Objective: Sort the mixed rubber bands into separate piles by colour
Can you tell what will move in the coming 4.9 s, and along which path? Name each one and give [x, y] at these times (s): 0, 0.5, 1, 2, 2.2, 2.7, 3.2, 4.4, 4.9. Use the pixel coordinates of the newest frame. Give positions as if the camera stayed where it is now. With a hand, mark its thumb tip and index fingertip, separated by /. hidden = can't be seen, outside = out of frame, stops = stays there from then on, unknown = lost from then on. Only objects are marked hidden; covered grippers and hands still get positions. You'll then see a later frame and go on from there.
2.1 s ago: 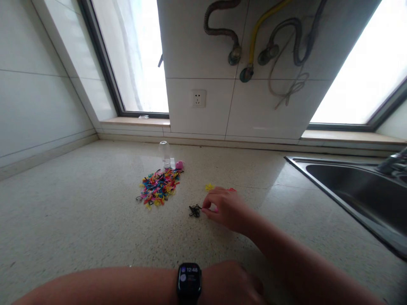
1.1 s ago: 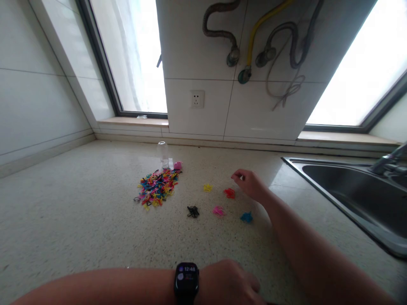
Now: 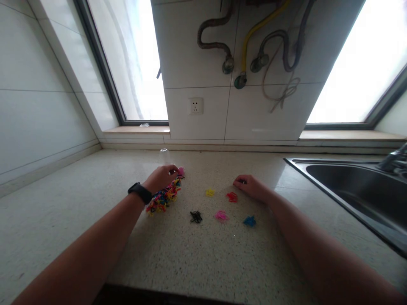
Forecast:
yellow rubber band: hidden hidden hidden [204, 184] [215, 186] [223, 183] [220, 182] [211, 192] hidden
left hand: [180, 173]/[180, 174] [179, 180]/[178, 179] [178, 180]/[177, 177] [203, 182]/[203, 182] [214, 187]/[214, 187] [220, 186]/[219, 184] [217, 184]/[217, 181] [210, 191]/[206, 195] [253, 268]/[235, 264]

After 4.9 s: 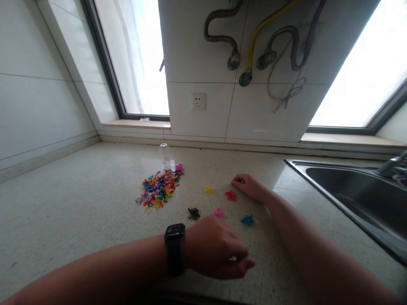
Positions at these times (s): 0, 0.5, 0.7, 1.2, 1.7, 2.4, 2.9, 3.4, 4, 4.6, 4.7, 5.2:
orange-red rubber band: hidden hidden hidden hidden hidden hidden [178, 180] [228, 178] [226, 190] [225, 216] [225, 217] [224, 224]
left hand: [250, 266]/[231, 262] outside outside outside outside outside outside outside outside stops
right hand: [233, 183]/[232, 185] [233, 183]/[232, 185] [232, 183]/[231, 185] [223, 186]/[222, 187] [187, 189]/[185, 189] [174, 188]/[174, 188] [181, 181]/[183, 181] [230, 180]/[231, 181] [228, 191]/[229, 192] [230, 214]/[229, 216] [230, 216]/[228, 218] [230, 211]/[227, 211]

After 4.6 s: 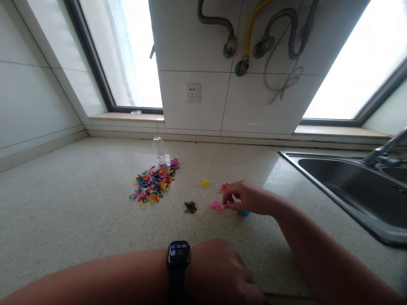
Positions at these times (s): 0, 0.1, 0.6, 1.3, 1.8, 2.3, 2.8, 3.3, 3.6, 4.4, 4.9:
orange-red rubber band: [222, 208] [222, 209] [221, 215] [221, 215] [220, 215] [219, 207] [222, 189] stops
left hand: outside/[244, 297] outside/[244, 297] outside/[244, 298] outside/[244, 299] outside/[243, 298] outside/[244, 297] outside/[244, 298] outside/[251, 294] [210, 197]/[208, 198] [171, 184]/[164, 182] [174, 178]/[169, 180]
right hand: [227, 206]/[225, 207] [226, 208]/[225, 210] [227, 203]/[223, 203] [225, 213]/[225, 214] [226, 214]/[225, 214] [224, 207]/[224, 208] [228, 188]/[228, 190] [235, 178]/[235, 181] stops

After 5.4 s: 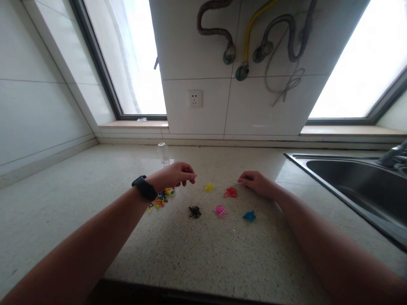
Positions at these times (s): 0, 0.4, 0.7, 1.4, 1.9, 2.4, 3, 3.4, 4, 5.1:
red rubber band: [196, 177] [234, 196] [237, 201] [228, 196] [230, 192] [235, 190] hidden hidden hidden hidden
left hand: [197, 178]/[195, 181] [230, 198]/[234, 194] [232, 202]/[237, 195] [226, 197]/[228, 195] [231, 195]/[229, 193] [233, 191]/[231, 189] outside outside outside outside

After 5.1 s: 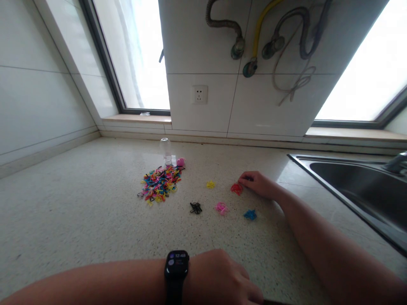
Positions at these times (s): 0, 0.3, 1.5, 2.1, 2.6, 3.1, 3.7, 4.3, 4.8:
yellow rubber band: hidden hidden [176, 189] [187, 190] [226, 185] [228, 175] [229, 175] [219, 183] [214, 186]
right hand: [240, 181]/[239, 184] [239, 181]/[239, 184] [178, 189]/[178, 187] [190, 189]/[190, 189] [226, 182]/[227, 185] [227, 176]/[228, 183] [230, 174]/[232, 183] [222, 185]/[222, 187] [221, 188]/[219, 187]

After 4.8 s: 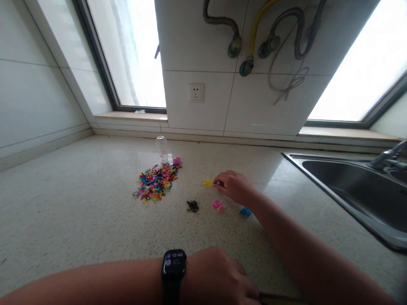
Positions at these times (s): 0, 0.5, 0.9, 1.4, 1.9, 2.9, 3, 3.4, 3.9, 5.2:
pink rubber band: hidden hidden hidden hidden hidden hidden hidden hidden [168, 164] [225, 204]
left hand: outside outside outside outside outside/[252, 300] [158, 168]/[157, 165] [158, 168]/[158, 165] [159, 168]/[159, 164] [168, 163]/[167, 164] [225, 204]/[224, 202]
right hand: [217, 185]/[215, 185] [236, 171]/[234, 171] [237, 172]/[234, 171] [238, 173]/[235, 172] [237, 175]/[234, 174] stops

